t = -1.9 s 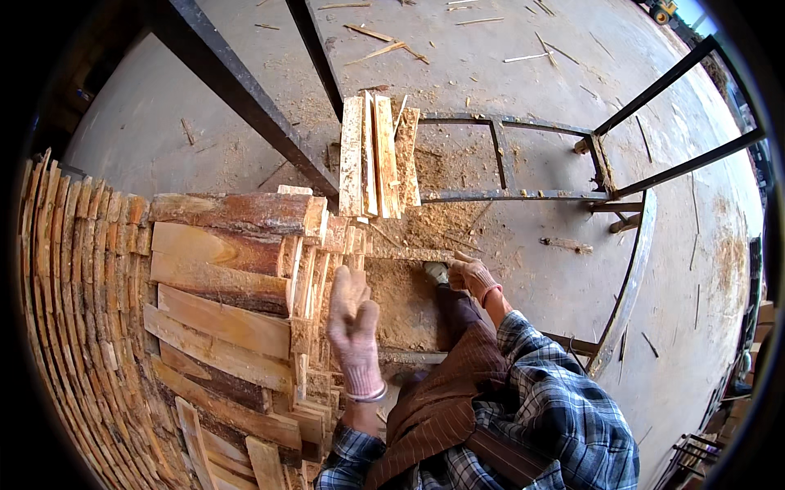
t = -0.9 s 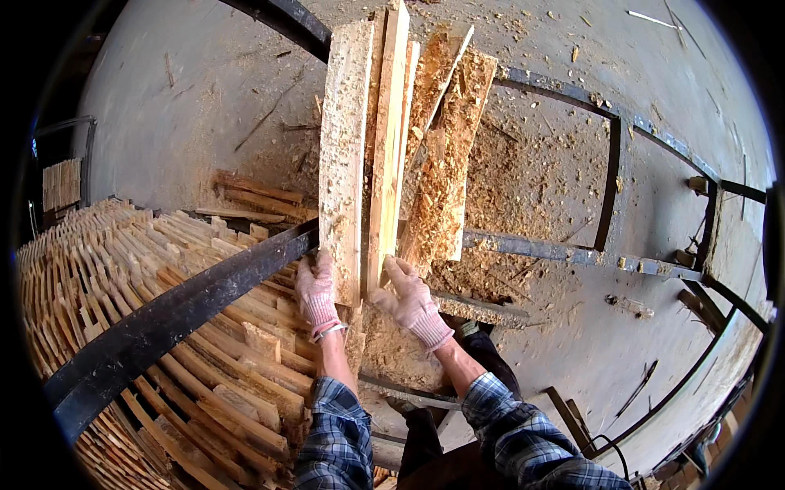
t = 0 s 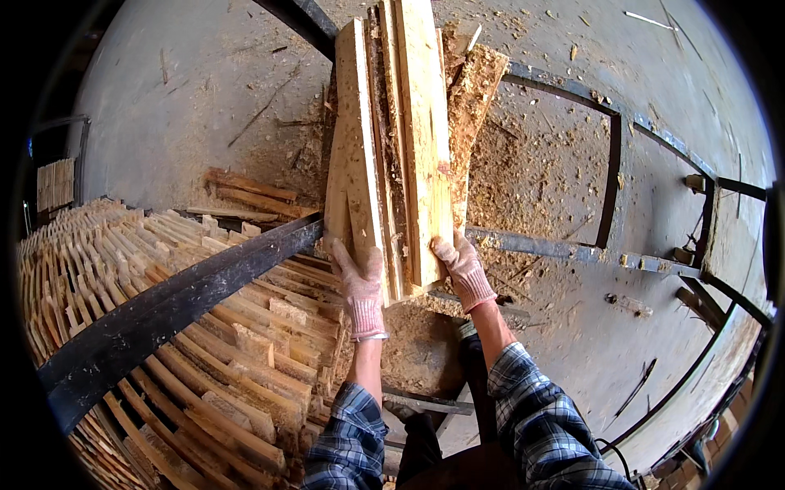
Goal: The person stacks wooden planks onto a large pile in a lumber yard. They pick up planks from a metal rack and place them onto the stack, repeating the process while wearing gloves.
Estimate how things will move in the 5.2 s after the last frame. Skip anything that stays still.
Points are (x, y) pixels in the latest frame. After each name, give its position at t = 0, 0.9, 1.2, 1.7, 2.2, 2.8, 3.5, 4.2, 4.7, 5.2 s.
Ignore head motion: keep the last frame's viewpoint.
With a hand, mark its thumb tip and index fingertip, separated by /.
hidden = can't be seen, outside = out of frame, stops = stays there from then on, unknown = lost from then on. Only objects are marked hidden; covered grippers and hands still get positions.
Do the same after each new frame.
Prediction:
bundle of long sawdust-covered planks: (386, 153) (482, 370) outside outside (233, 473) (228, 479) (228, 479) (246, 482) (236, 468) (241, 479)
pale wooden plank: hidden hidden hidden hidden outside (153, 457) (123, 414) (124, 437) stops
left hand: (374, 248)/(335, 239) (454, 475)/(425, 428) outside outside outside (188, 477)/(164, 465) (176, 458)/(157, 449) outside outside outside
right hand: (434, 244)/(439, 226) (513, 420)/(490, 400) outside outside outside (170, 449)/(148, 435) (132, 398)/(129, 405) outside/(174, 472) outside outside

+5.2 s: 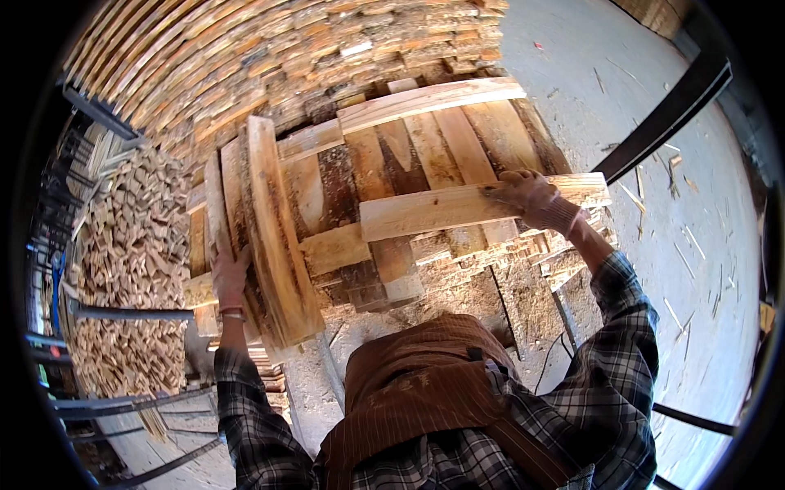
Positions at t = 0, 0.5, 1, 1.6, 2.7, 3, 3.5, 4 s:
wide pale wooden plank: (485, 203) (489, 203) (465, 204) stops
light tan wooden plank: (285, 233) (285, 233) (289, 224) (429, 95) (429, 103) (419, 101) stops
narrow bark-covered plank: hidden hidden hidden (275, 229) (275, 229) (275, 229) (326, 186) (431, 164)
rough-edged brown plank: (221, 239) (214, 223) (227, 237) (224, 233) (226, 242) (229, 235) (219, 259) (206, 249)
left hand: (248, 248)/(218, 231) (245, 249)/(219, 231) (267, 244)/(225, 225) (260, 258)/(220, 234) (259, 257)/(221, 239) (252, 248)/(220, 238) (211, 270)/(205, 253) (219, 252)/(196, 244)
right hand: (506, 206)/(486, 191) (500, 206)/(476, 192) (262, 200)/(282, 169) (437, 109)/(411, 83) (439, 118)/(419, 98) (305, 192)/(306, 172) (330, 162)/(328, 153) (335, 209)/(344, 168)

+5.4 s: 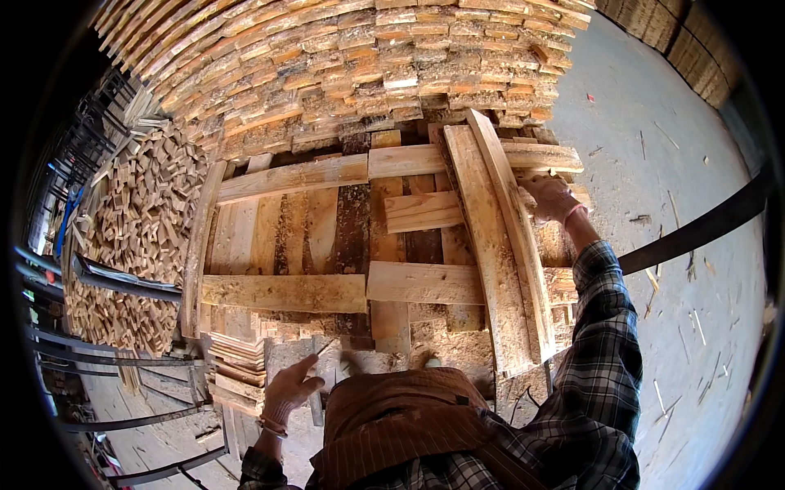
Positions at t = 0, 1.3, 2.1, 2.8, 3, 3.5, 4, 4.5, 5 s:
bundle of short smooth planks: hidden (227, 330) (227, 330) (228, 327) (227, 331) (233, 349) (259, 408) (177, 353) (264, 242)
left hand: (323, 383)/(314, 359) (353, 367)/(350, 350) (257, 378)/(259, 378) (250, 337)/(252, 341) (248, 339)/(252, 340) (255, 371)/(258, 368) (289, 423)/(296, 420) (216, 406)/(223, 391) (238, 256)/(228, 241)
right hand: (530, 210)/(519, 179) (445, 396)/(439, 363) (259, 337)/(263, 329) (244, 319)/(257, 308) (245, 327)/(251, 314) (248, 354)/(254, 350) (261, 406)/(269, 404) (189, 376)/(184, 345) (306, 224)/(309, 216)

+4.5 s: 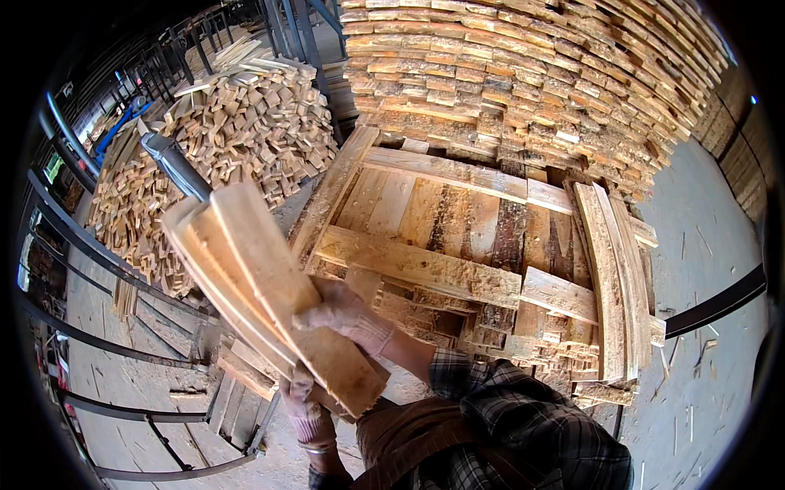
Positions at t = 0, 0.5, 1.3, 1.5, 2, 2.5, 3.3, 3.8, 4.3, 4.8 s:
bundle of short smooth planks: (276, 294) (422, 220) (399, 215) (402, 217) (412, 220) (400, 212) stops
small bundle of short tan planks: (278, 289) (278, 289) (278, 289) (278, 289) (278, 289) (278, 289) (274, 286) (283, 284) (300, 378) (325, 326)
left hand: (295, 374)/(305, 359) (381, 222)/(367, 205) (348, 204)/(327, 188) (355, 204)/(329, 189) (357, 204)/(327, 182) (310, 365)/(293, 358) (355, 395)/(351, 397) (360, 395)/(359, 397) (318, 401)/(319, 394) (321, 346)/(333, 328)
right hand: (294, 327)/(287, 288) (475, 220)/(473, 215) (435, 218)/(436, 211) (426, 216)/(448, 196) (466, 232)/(469, 212) (455, 237)/(454, 216) (296, 314)/(294, 289) (309, 301)/(303, 277) (319, 395)/(318, 378) (343, 375)/(345, 332)

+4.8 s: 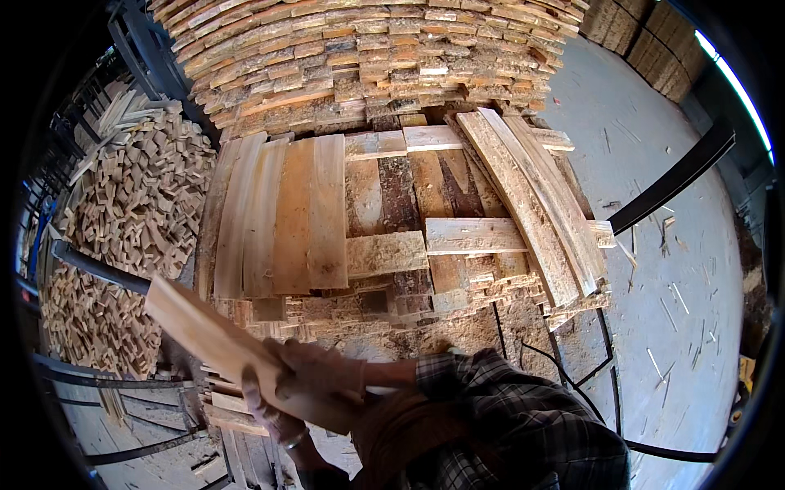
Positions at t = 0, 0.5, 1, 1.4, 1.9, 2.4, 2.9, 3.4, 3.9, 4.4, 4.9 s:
bundle of long sawdust-covered planks: (534, 202) (534, 202) (534, 202) (530, 207) (521, 206) (530, 211) (510, 198) (416, 200) (412, 211) (401, 212) (401, 212)
narrow tan plank: hidden hidden hidden hidden (540, 201) (569, 198) stops
small bundle of short tan planks: (251, 355) (396, 184) (366, 192) (358, 193) (358, 193) (358, 193) (358, 193) (358, 193) (358, 193) (350, 191) (391, 182)
left hand: (251, 378)/(260, 354) (361, 194)/(328, 172) (328, 204)/(315, 185) (322, 207)/(311, 186) (316, 208)/(307, 186) (324, 207)/(314, 184) (330, 207)/(315, 186) (338, 204)/(322, 184) (339, 201)/(328, 186) (362, 211)/(321, 173) (420, 191)/(373, 161)
right hand: (284, 396)/(271, 354) (400, 196)/(397, 184) (368, 206)/(385, 190) (555, 197)/(567, 178) (542, 194)/(541, 187) (568, 191)/(573, 183) (518, 209)/(530, 179) (414, 207)/(442, 174) (434, 197)/(445, 176) (461, 198)/(473, 163) (500, 198)/(508, 174)

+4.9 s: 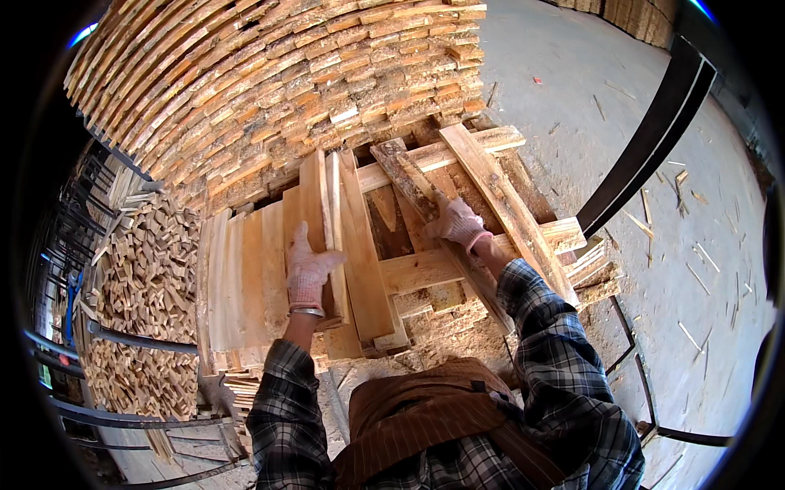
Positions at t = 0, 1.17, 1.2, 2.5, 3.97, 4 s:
bundle of long sawdust-covered planks: (359, 251) (389, 236) (401, 231) (390, 248) stops
narrow bark-covered plank: (442, 227) (506, 211) (516, 209) (455, 212) (234, 229) (238, 227)
narrow tan plank: (509, 211) (521, 202) (531, 201) (454, 213) (223, 228) (226, 227)
small bundle of short tan planks: (319, 239) (328, 256) (339, 247) (328, 263) stops
left hand: (343, 243)/(302, 222) (367, 248)/(359, 235) (376, 242)/(367, 229) (386, 314)/(364, 297) (268, 320)/(248, 308) (269, 321)/(250, 308)
right hand: (432, 226)/(441, 197) (498, 210)/(496, 178) (506, 208)/(502, 179) (456, 201)/(450, 191) (263, 234)/(247, 211) (269, 232)/(252, 207)

